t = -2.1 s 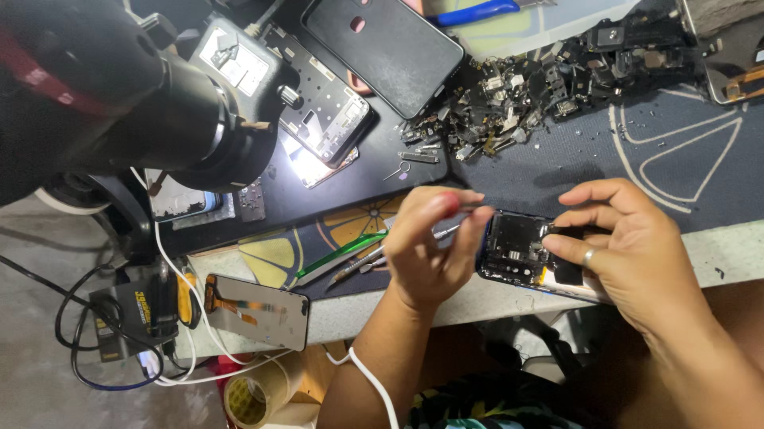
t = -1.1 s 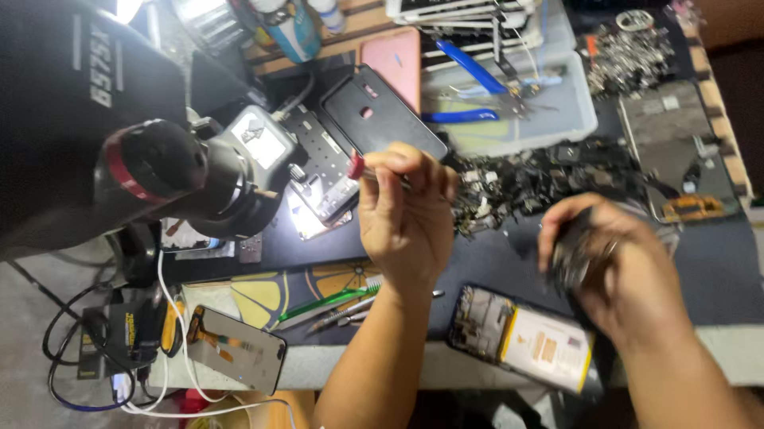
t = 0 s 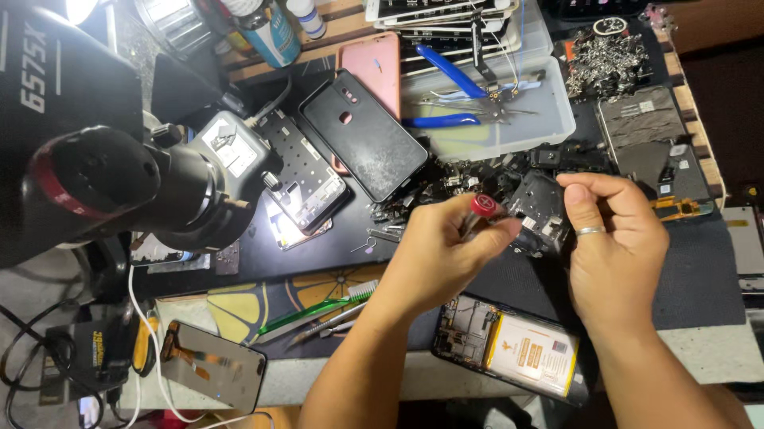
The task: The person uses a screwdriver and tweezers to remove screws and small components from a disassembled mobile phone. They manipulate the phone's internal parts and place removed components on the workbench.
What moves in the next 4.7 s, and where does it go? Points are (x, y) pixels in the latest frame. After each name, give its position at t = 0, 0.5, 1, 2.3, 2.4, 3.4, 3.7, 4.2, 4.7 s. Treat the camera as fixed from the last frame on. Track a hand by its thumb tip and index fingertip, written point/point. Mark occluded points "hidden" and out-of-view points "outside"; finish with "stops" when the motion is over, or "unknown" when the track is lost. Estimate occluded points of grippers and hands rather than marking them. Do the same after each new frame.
silver screwdriver with red cap: (474, 219) (398, 177) (471, 208) (475, 209) (476, 212) (517, 210) (519, 213) (522, 215) (529, 219)
black phone motherboard cover: (541, 214) (476, 123) (551, 235) (562, 243) (564, 243) (626, 224) (633, 221) stops
left hand: (502, 236)/(496, 236) (440, 168)/(439, 152) (509, 238)/(514, 201) (524, 243)/(516, 207) (528, 240)/(524, 210) (491, 228)/(454, 219) (497, 233)/(465, 233) (504, 236)/(476, 238) (517, 238)/(490, 239)
right hand: (571, 186)/(567, 180) (528, 229)/(527, 211) (543, 245)/(567, 207) (555, 237)/(547, 214) (554, 239)/(548, 215) (587, 214)/(604, 188) (596, 201)/(617, 172) (599, 208)/(616, 184) (600, 207)/(618, 182)

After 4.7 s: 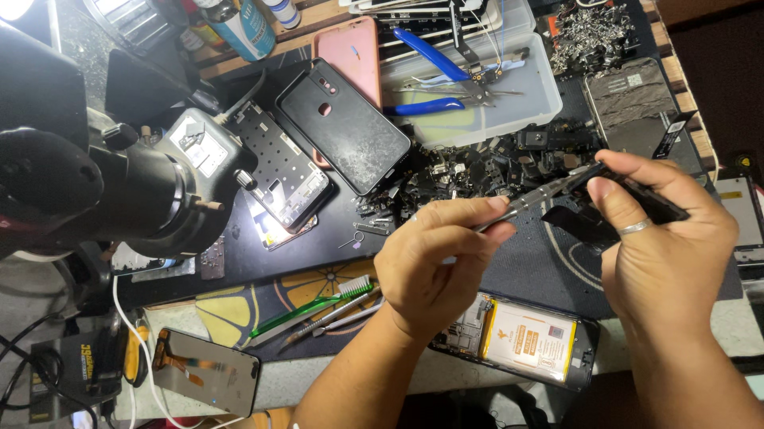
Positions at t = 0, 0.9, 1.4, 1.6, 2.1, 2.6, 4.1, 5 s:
silver screwdriver with red cap: (516, 207) (525, 195) (526, 205) (526, 204) (524, 206) (525, 206) (531, 202) (532, 201)
black phone motherboard cover: (627, 198) (630, 203) (637, 195) (638, 195) (636, 196) (637, 201) (644, 193) (644, 192)
left hand: (505, 229)/(476, 232) (495, 214)/(512, 199) (501, 227)/(516, 211) (501, 226)/(516, 210) (501, 226)/(516, 213) (504, 230)/(526, 212) (524, 224)/(515, 204) (521, 222)/(513, 204)
right hand: (591, 188)/(608, 161) (594, 186)/(608, 161) (605, 173)/(608, 153) (606, 176)/(610, 156) (600, 178)/(605, 155) (602, 177)/(608, 156) (608, 167)/(616, 148) (607, 169)/(614, 146)

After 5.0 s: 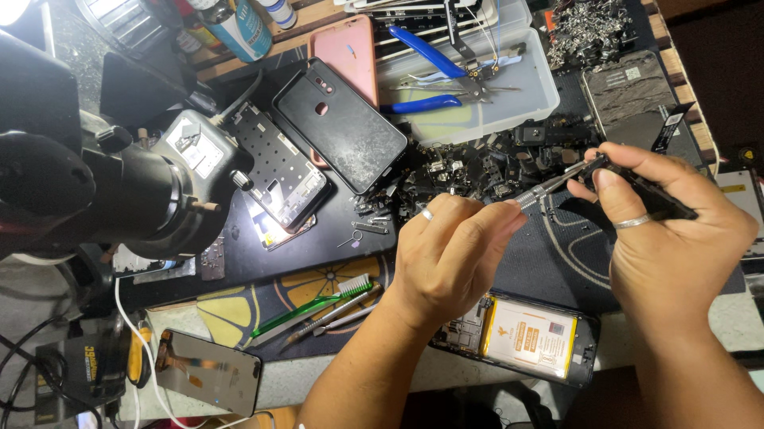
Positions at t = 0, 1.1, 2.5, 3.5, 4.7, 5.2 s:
silver screwdriver with red cap: (528, 199) (531, 193) (525, 191) (524, 199) (515, 193) (540, 239)
black phone motherboard cover: (641, 189) (647, 187) (649, 188) (651, 187) (623, 199) (568, 227)
left hand: (518, 220)/(509, 202) (524, 227)/(508, 200) (517, 203)/(500, 193) (522, 223)/(498, 196) (522, 214)/(499, 203) (510, 225)/(518, 201)
right hand: (604, 166)/(611, 143) (607, 164)/(619, 143) (607, 165)/(617, 143) (609, 164)/(620, 142) (581, 188)/(592, 163) (541, 236)/(537, 195)

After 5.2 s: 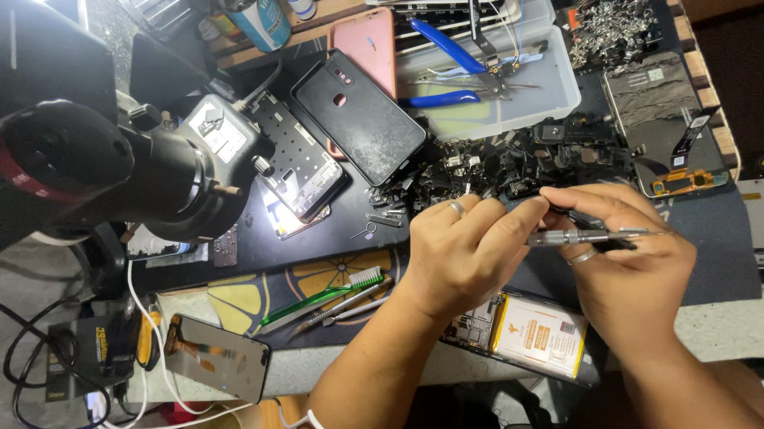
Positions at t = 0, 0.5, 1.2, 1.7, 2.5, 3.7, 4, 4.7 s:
silver screwdriver with red cap: (559, 237) (557, 233) (543, 181) (523, 168) (496, 168) (522, 178) (544, 190) (548, 193)
black phone motherboard cover: (587, 226) (580, 220) (573, 227) (561, 253) (551, 222) (578, 209) (586, 211) (575, 211)
left hand: (528, 223)/(539, 198) (522, 224)/(530, 198) (522, 204)/(508, 187) (509, 211)/(503, 222) (528, 205)/(521, 188) (523, 202)/(520, 204) (534, 212)/(528, 211) (531, 217)/(524, 212)
right hand: (557, 235)/(557, 193) (552, 228)/(546, 200) (539, 216)/(544, 192) (537, 227)/(532, 204) (532, 218)/(547, 183) (554, 195)/(564, 181) (555, 193)/(580, 190) (555, 191)/(571, 201)

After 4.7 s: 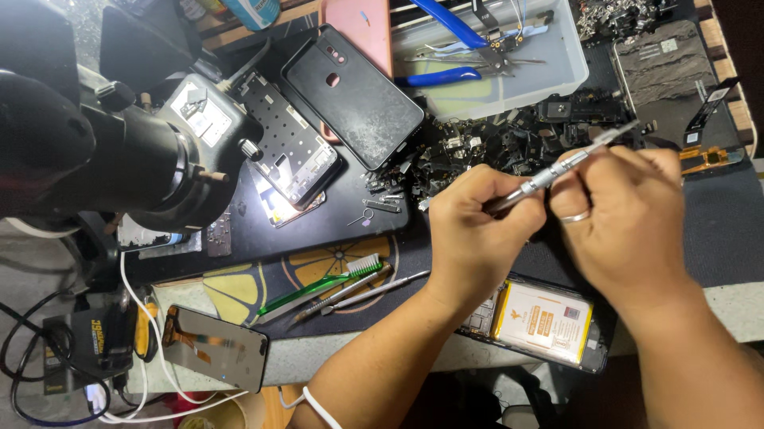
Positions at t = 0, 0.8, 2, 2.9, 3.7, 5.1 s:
silver screwdriver with red cap: (550, 175) (548, 170) (478, 138) (530, 154) (531, 150) (525, 152)
black phone motherboard cover: (578, 193) (589, 200) (575, 179) (573, 209) (576, 209) (587, 202)
left hand: (532, 200)/(525, 195) (534, 193)/(529, 186) (521, 176)/(510, 167) (522, 184)/(515, 184) (527, 187)/(515, 174) (533, 184)/(537, 182)
right hand: (557, 173)/(574, 183) (560, 175)/(586, 179) (558, 188)/(568, 157) (536, 199)/(548, 171) (540, 190)/(555, 172) (555, 184)/(567, 171)

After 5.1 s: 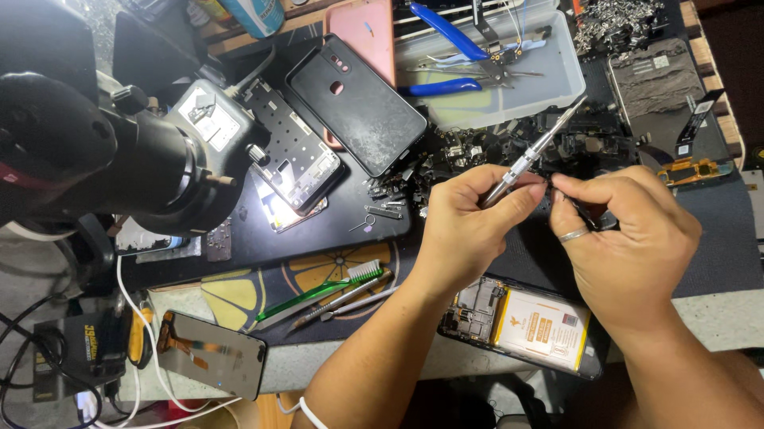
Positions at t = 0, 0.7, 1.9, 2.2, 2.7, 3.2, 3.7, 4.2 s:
silver screwdriver with red cap: (526, 160) (518, 144) (548, 171) (563, 178) (520, 183) (523, 191) (520, 191) (513, 189)
black phone motherboard cover: (587, 209) (580, 196) (605, 193) (611, 190) (617, 223) (620, 223) (619, 222) (617, 231)
left hand: (535, 191)/(538, 189) (540, 196)/(522, 176) (557, 203)/(538, 210) (567, 209)/(544, 215) (481, 200)/(506, 176) (506, 234)/(525, 190) (500, 234)/(521, 191) (507, 218)/(523, 188)
right hand: (557, 191)/(568, 178) (574, 189)/(587, 172) (571, 164)/(579, 157) (572, 171)/(583, 163) (608, 170)/(596, 172) (606, 161)/(593, 165) (603, 161)/(587, 167) (601, 177)/(585, 176)

